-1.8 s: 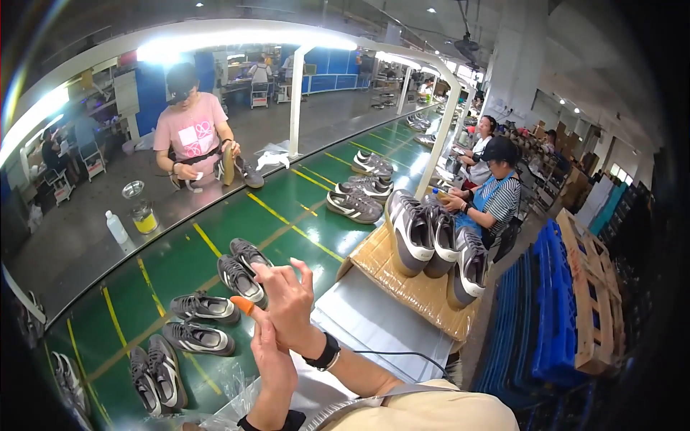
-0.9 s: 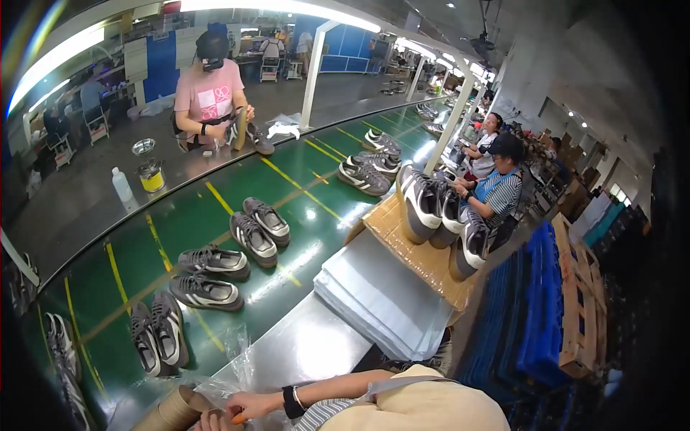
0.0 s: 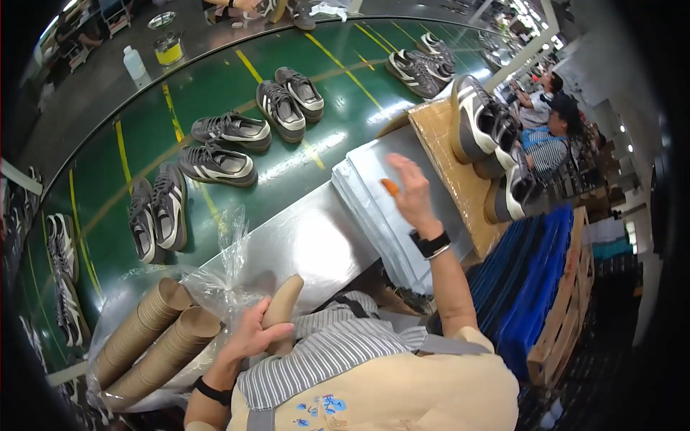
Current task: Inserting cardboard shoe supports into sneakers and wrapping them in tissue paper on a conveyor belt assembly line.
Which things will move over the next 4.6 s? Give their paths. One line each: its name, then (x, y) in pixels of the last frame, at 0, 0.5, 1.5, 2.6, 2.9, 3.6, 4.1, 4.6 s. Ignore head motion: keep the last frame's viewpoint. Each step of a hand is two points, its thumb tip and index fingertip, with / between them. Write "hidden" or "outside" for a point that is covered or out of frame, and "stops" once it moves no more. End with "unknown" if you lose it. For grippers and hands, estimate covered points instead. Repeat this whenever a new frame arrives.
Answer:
grey sneaker with white stripes: (218, 166) (218, 166) (218, 166) (196, 159) (189, 152) (191, 142) stops
grey sneaker with white stripes: (232, 131) (232, 131) (232, 131) (232, 131) (232, 131) (236, 127) (227, 128) (245, 139)
brown cardboard shoe support: (281, 307) (325, 171) hidden (267, 153) (237, 159) (277, 107) (275, 145) hidden
white tissue paper sheet: (390, 210) (357, 158) (286, 150) (263, 154) (236, 159) (269, 105) (270, 146) (257, 140)
left hand: (291, 331)/(283, 305) (340, 210)/(332, 191) (278, 157)/(278, 139) (227, 157)/(218, 144) (223, 154)/(215, 146) (254, 139)/(259, 130) (244, 136)/(239, 121) (204, 151)/(195, 148)
right hand: (377, 185)/(380, 171) (349, 184)/(349, 157) (302, 154)/(356, 95) (269, 152)/(267, 142) (242, 165)/(240, 150) (298, 116)/(292, 95) (286, 132)/(288, 124) (262, 143)/(265, 129)

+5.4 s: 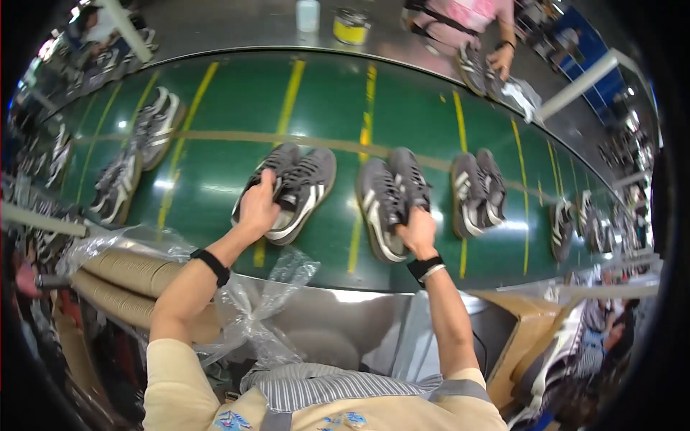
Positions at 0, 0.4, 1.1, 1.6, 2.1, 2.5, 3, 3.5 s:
grey sneaker with white stripes: (381, 210) (316, 164) stops
grey sneaker with white stripes: (411, 189) (329, 162) (361, 174) stops
grey sneaker with white stripes: (270, 175) (212, 151) (229, 159) stops
grey sneaker with white stripes: (302, 194) (261, 157) stops
brown cardboard shoe support: hidden hidden (200, 290) (437, 315) hidden hidden hidden (326, 233)
white tissue paper sheet: hidden hidden (410, 400) (436, 347) (406, 381) (384, 392) (316, 405) (314, 237)
left hand: (268, 202)/(269, 181) (200, 205)/(201, 179) (186, 301)/(185, 266) (414, 319)/(430, 302) (388, 343)/(412, 318) (342, 279)/(391, 282) (312, 325)/(334, 274) (293, 215)/(309, 200)
right hand: (400, 224)/(411, 214) (332, 193)/(338, 176) (221, 306)/(224, 306) (456, 328)/(466, 319) (428, 337)/(471, 320) (351, 371)/(476, 393) (321, 326)/(337, 335) (324, 265)/(353, 243)

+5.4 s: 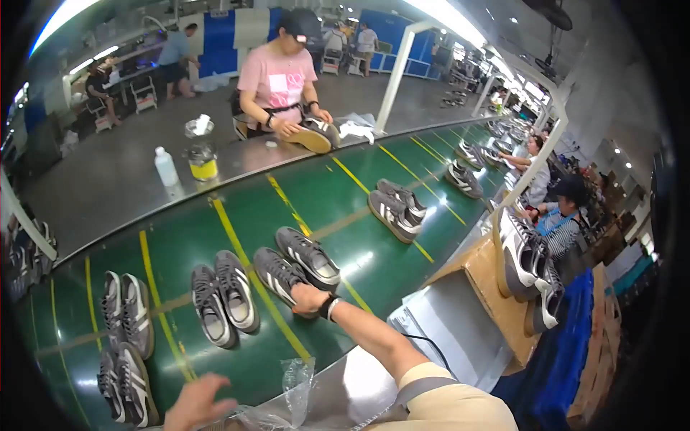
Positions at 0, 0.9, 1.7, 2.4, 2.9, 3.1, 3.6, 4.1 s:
brown cardboard shoe support: hidden outside (362, 350) (312, 354) (266, 352) (247, 350) (249, 333) hidden
white tissue paper sheet: hidden (472, 374) (411, 371) (355, 395) (313, 407) (227, 377) (230, 334) (212, 317)
left hand: (237, 404)/(229, 380) outside/(235, 417) (372, 372)/(357, 346) (333, 362)/(344, 347) (306, 364)/(288, 331) (244, 349)/(241, 330) (211, 308)/(207, 285) (218, 299)/(213, 289)
right hand: (293, 311)/(296, 299) outside (422, 329)/(416, 320) (380, 361)/(435, 317) (304, 343)/(314, 329) (254, 363)/(256, 325) (256, 335)/(256, 321) (226, 324)/(228, 300)

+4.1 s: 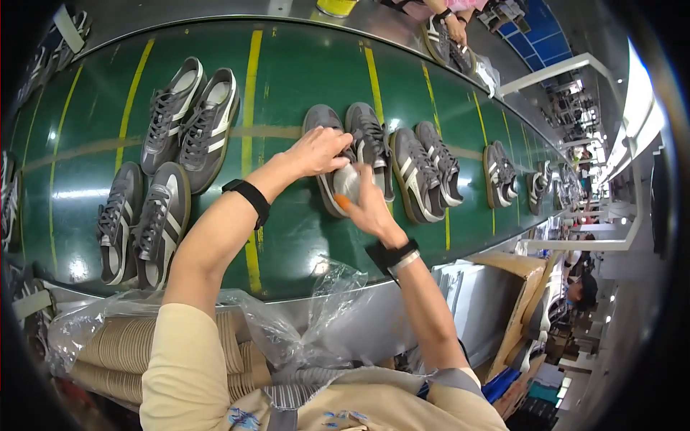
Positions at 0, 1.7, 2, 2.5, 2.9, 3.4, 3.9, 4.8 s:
grey sneaker with white stripes: (328, 156) (372, 186) stops
grey sneaker with white stripes: (370, 145) (370, 145) (370, 145) (370, 145) (370, 145) (370, 145) (370, 145) (389, 149)
brown cardboard shoe support: hidden (353, 379) (368, 357) hidden hidden hidden (438, 221) hidden
white tissue paper sheet: hidden (457, 339) (449, 303) (470, 356) (448, 343) (427, 337) (434, 217) (399, 167)
left hand: (344, 160)/(344, 145) (361, 392)/(358, 377) (371, 374)/(375, 347) (390, 368)/(407, 336) (428, 312)/(439, 295) (414, 342)/(435, 314) (433, 222)/(433, 207) (360, 151)/(366, 134)
right hand: (338, 191)/(355, 167) (469, 315)/(489, 306) (465, 300)/(465, 293) (463, 331)/(500, 311) (475, 367)/(532, 340) (442, 331)/(456, 332) (426, 255)/(454, 226) (398, 181)/(411, 169)

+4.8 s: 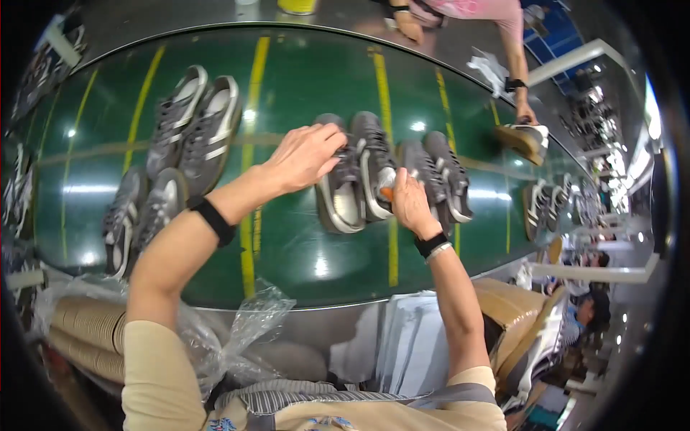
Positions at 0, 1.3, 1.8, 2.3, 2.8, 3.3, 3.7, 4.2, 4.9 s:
grey sneaker with white stripes: (373, 162) hidden hidden (412, 187) stops
grey sneaker with white stripes: (177, 119) (230, 123) (217, 156) (213, 201) stops
grey sneaker with white stripes: (210, 134) (262, 154) (214, 177) (171, 202) stops
grey sneaker with white stripes: (124, 219) (157, 208) (87, 185) (110, 194) stops
grey sneaker with white stripes: (162, 210) (193, 210) (108, 188) (132, 187) stops
brown cardboard shoe support: hidden hidden hidden (149, 337) (168, 362) (235, 400) (207, 398) (313, 362) hidden
white tissue paper sheet: hidden hidden hidden hidden (419, 388) (419, 388) (419, 388) (410, 372) outside
brown cardboard shoe support: hidden hidden hidden hidden hidden (239, 364) (266, 352) (256, 302) (256, 302)
left hand: (331, 164)/(337, 147) (159, 250)/(154, 210) (86, 229)/(77, 206) (157, 355)/(147, 327) (176, 372)/(167, 350) (246, 413)/(262, 388) (214, 375)/(210, 363) (306, 381)/(312, 357) (333, 395)/(347, 359)
right hand: (385, 195)/(399, 182) (276, 114)/(275, 113) (226, 193)/(244, 180) (159, 349)/(162, 345) (174, 365)/(175, 362) (255, 401)/(252, 403) (346, 367)/(357, 355) (422, 335)/(426, 328) (347, 390)/(376, 388)

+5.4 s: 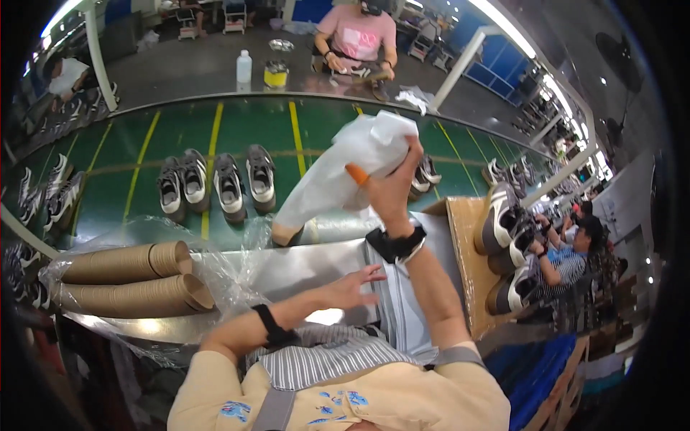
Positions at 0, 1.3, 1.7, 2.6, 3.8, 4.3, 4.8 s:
grey sneaker with white stripes: (230, 187) (236, 187) (241, 184) (252, 171) (257, 179) (257, 179) hidden
white tissue paper sheet: (345, 167) (260, 188) (238, 177) hidden hidden hidden hidden
brown cardboard shoe support: (285, 231) (285, 231) (285, 231) (285, 231) (392, 250) hidden hidden
white tissue paper sheet: hidden (411, 268) (411, 268) (411, 268) (404, 280) (367, 247) (277, 138)
left hand: (370, 291)/(374, 267) (235, 183)/(243, 162) (239, 185)/(240, 175) (263, 170)/(260, 170) (388, 270)/(390, 251) (360, 212)/(366, 200) (280, 161)/(288, 148)
right hand: (353, 169)/(409, 135) (274, 206)/(280, 193) (246, 194)/(254, 179) (244, 211)/(252, 201) (432, 262)/(427, 252) (372, 203)/(382, 149) (267, 172)/(360, 125)

